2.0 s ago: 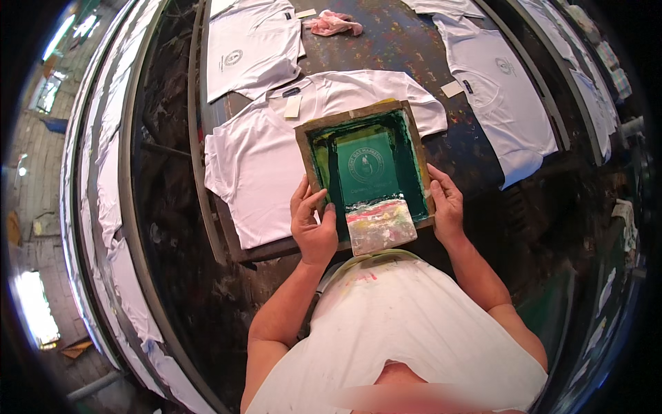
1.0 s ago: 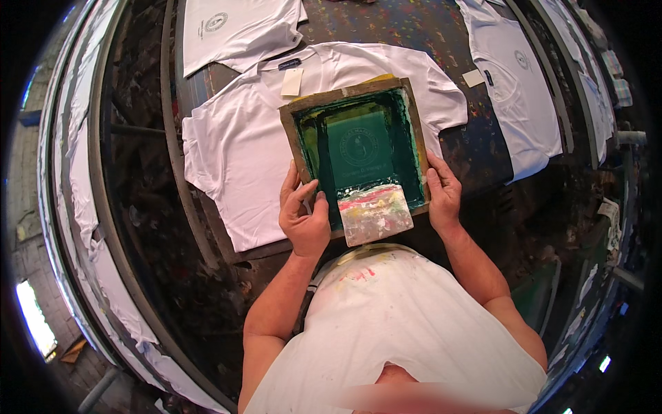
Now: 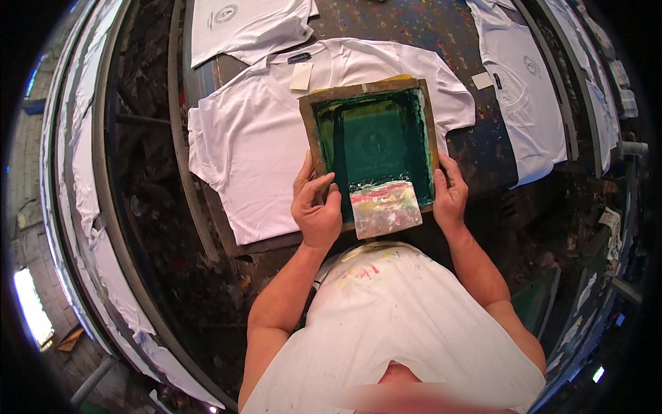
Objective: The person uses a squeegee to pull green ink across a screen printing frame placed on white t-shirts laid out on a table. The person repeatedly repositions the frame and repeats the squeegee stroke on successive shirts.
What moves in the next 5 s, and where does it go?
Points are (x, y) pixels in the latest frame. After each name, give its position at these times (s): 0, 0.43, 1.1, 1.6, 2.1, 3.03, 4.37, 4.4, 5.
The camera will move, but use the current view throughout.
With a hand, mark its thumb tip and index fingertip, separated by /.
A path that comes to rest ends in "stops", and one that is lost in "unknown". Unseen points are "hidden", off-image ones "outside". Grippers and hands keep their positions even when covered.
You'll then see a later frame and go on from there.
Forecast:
paint-stained squeegee: (385, 209) (387, 207) (379, 207) (380, 205) (389, 196) (379, 194) (370, 129) (370, 136) (378, 205)
left hand: (332, 188)/(335, 175) (335, 187)/(336, 174) (327, 185)/(326, 174) (326, 182)/(325, 173) (331, 178)/(320, 155) (314, 183)/(322, 154) (319, 183)/(325, 156) (319, 183)/(325, 155) (324, 174)/(318, 149)
right hand: (439, 170)/(437, 152) (441, 168)/(437, 151) (433, 169)/(431, 151) (405, 222)/(397, 208) (411, 193)/(399, 186) (397, 203)/(383, 194) (397, 128)/(374, 120) (398, 137)/(374, 129) (394, 219)/(382, 207)

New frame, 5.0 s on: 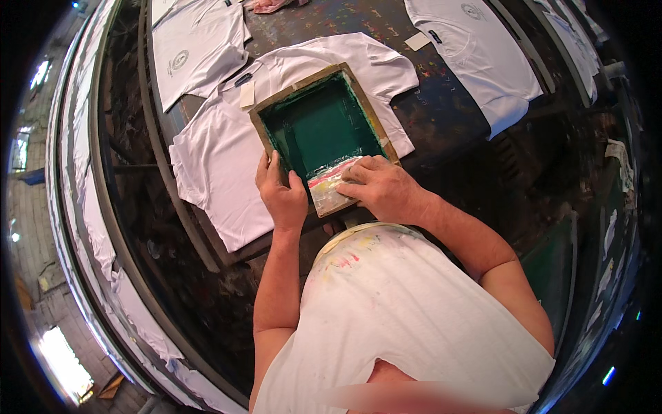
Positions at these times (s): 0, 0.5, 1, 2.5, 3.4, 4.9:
wooden screen printing frame with green ink: (324, 137) (316, 136) (219, 245) (225, 255) (283, 319) (281, 295)
paint-stained squeegee: (337, 186) (346, 195) (229, 307) (223, 310) (328, 355) (316, 346)
pink rag: (274, 4) (274, 4) (274, 4) (274, 4) hidden (287, 152)
left hand: (289, 173)/(277, 151) (287, 185)/(283, 170) (182, 275)/(165, 253) (175, 280)/(175, 243) (256, 369)/(238, 353) (228, 345)/(213, 332)
right hand: (358, 196)/(341, 187) (379, 139)/(378, 117) (294, 251)/(266, 227) (284, 258)/(267, 259) outside (292, 151)/(270, 147)

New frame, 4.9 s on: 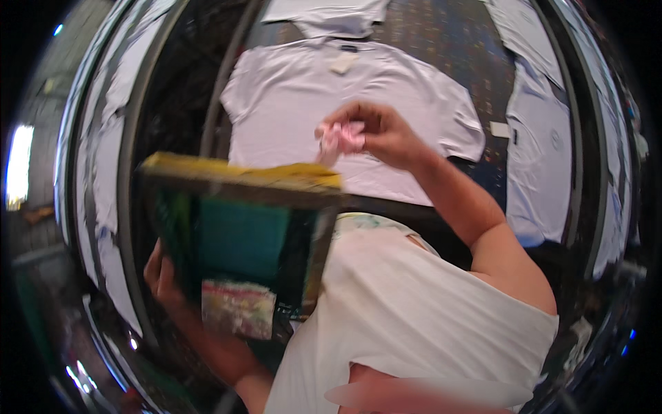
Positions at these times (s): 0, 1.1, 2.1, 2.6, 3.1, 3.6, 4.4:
wooden screen printing frame with green ink: (240, 246) (257, 261) (230, 251) (213, 251) (211, 255) (201, 257) (174, 266)
paint-stained squeegee: (238, 309) (227, 319) (212, 309) (198, 309) (205, 310) (213, 313) (205, 309)
pink rag: (341, 140) hidden hidden hidden hidden hidden (107, 214)
left hand: (166, 256)/(161, 236) (194, 246)/(195, 224) (174, 233)/(173, 212) (161, 239)/(161, 219) (164, 248)/(162, 230) (164, 270)/(160, 255) (174, 311)/(160, 309)
right hand: (346, 142)/(330, 124) (310, 215)/(303, 201) (298, 191)/(294, 182) (279, 193)/(277, 185) (263, 200)/(262, 194) (229, 222)/(229, 220) (87, 214)/(93, 221)

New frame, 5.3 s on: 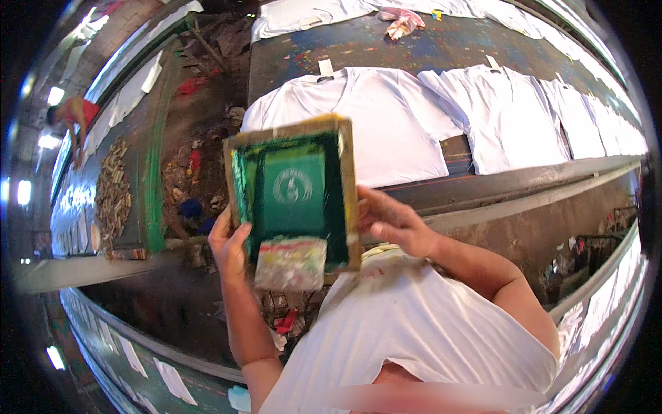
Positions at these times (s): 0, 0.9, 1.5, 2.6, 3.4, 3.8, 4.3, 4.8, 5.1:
wooden screen printing frame with green ink: (294, 197) (400, 155) (378, 157) (378, 156) (379, 156) (383, 157) stops
paint-stained squeegee: (291, 264) (405, 209) (389, 208) (388, 207) (390, 183) (384, 150) (379, 144) (392, 197) (380, 129)
left hand: (247, 224)/(234, 199) (360, 176)/(359, 159) (343, 182)/(344, 171) (341, 182)/(342, 177) (348, 182)/(339, 160) (339, 181)/(336, 147) (339, 192)/(336, 155) (339, 189)/(339, 152) (336, 186)/(337, 151)
right hand: (371, 227)/(356, 187) (460, 177)/(460, 160) (437, 179)/(437, 159) (432, 176)/(433, 155) (413, 184)/(397, 172) (410, 149)/(393, 141) (402, 152)/(384, 143) (416, 208)/(395, 192) (400, 131)/(384, 124)

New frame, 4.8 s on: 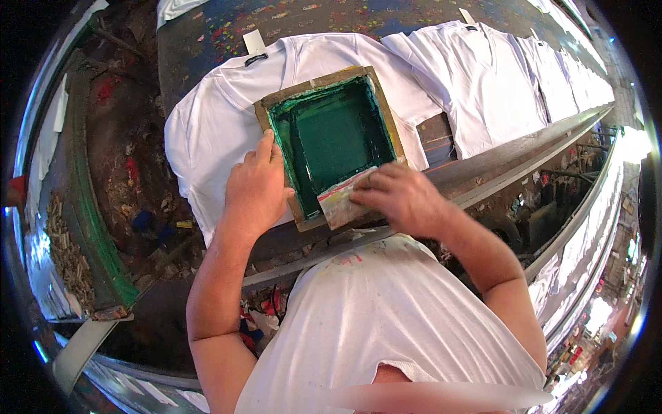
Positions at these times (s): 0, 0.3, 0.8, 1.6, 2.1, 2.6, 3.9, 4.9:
wooden screen printing frame with green ink: (331, 145) (332, 145) (327, 144) (328, 147) (326, 140) (323, 141) (509, 101) (504, 101)
paint-stained squeegee: (350, 198) (322, 113) (347, 199) (339, 178) (354, 204) (350, 206) (523, 145) (521, 143)
left hand: (284, 194)/(275, 150) (280, 192)/(272, 147) (277, 190)/(269, 147) (287, 195)/(269, 156) (287, 183)/(275, 160) (282, 192)/(277, 175) (494, 125)/(500, 118) (490, 123)/(494, 121)
right hand: (380, 205)/(352, 193) (349, 112)/(327, 106) (369, 199)/(350, 192) (372, 182)/(343, 175) (381, 213)/(365, 188) (397, 159)/(389, 137) (534, 118)/(532, 105) (530, 118)/(528, 106)

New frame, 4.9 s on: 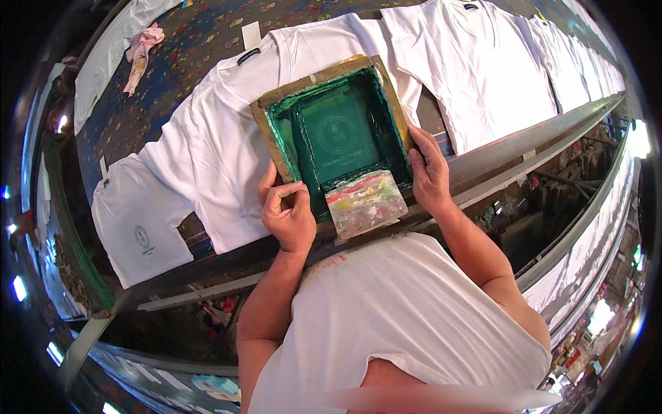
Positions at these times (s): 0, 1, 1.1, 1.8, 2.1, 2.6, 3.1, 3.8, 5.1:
paint-stained squeegee: (365, 204) (359, 205) (359, 204) (334, 109) (330, 119) (355, 198) (333, 134) (326, 108) (357, 204)
left hand: (300, 184)/(299, 184) (273, 158)/(270, 108) (272, 154)/(274, 101) (280, 141)/(289, 91) (275, 144)/(285, 90) (271, 150)/(279, 92) (275, 151)/(282, 93) (274, 146)/(285, 93) (290, 183)/(289, 167)
right hand: (411, 150)/(409, 129) (384, 228)/(372, 203) (380, 228)/(369, 202) (362, 104)/(347, 97) (360, 120)/(333, 110) (373, 208)/(357, 195) (365, 137)/(340, 127) (366, 108)/(333, 100) (404, 146)/(398, 123)

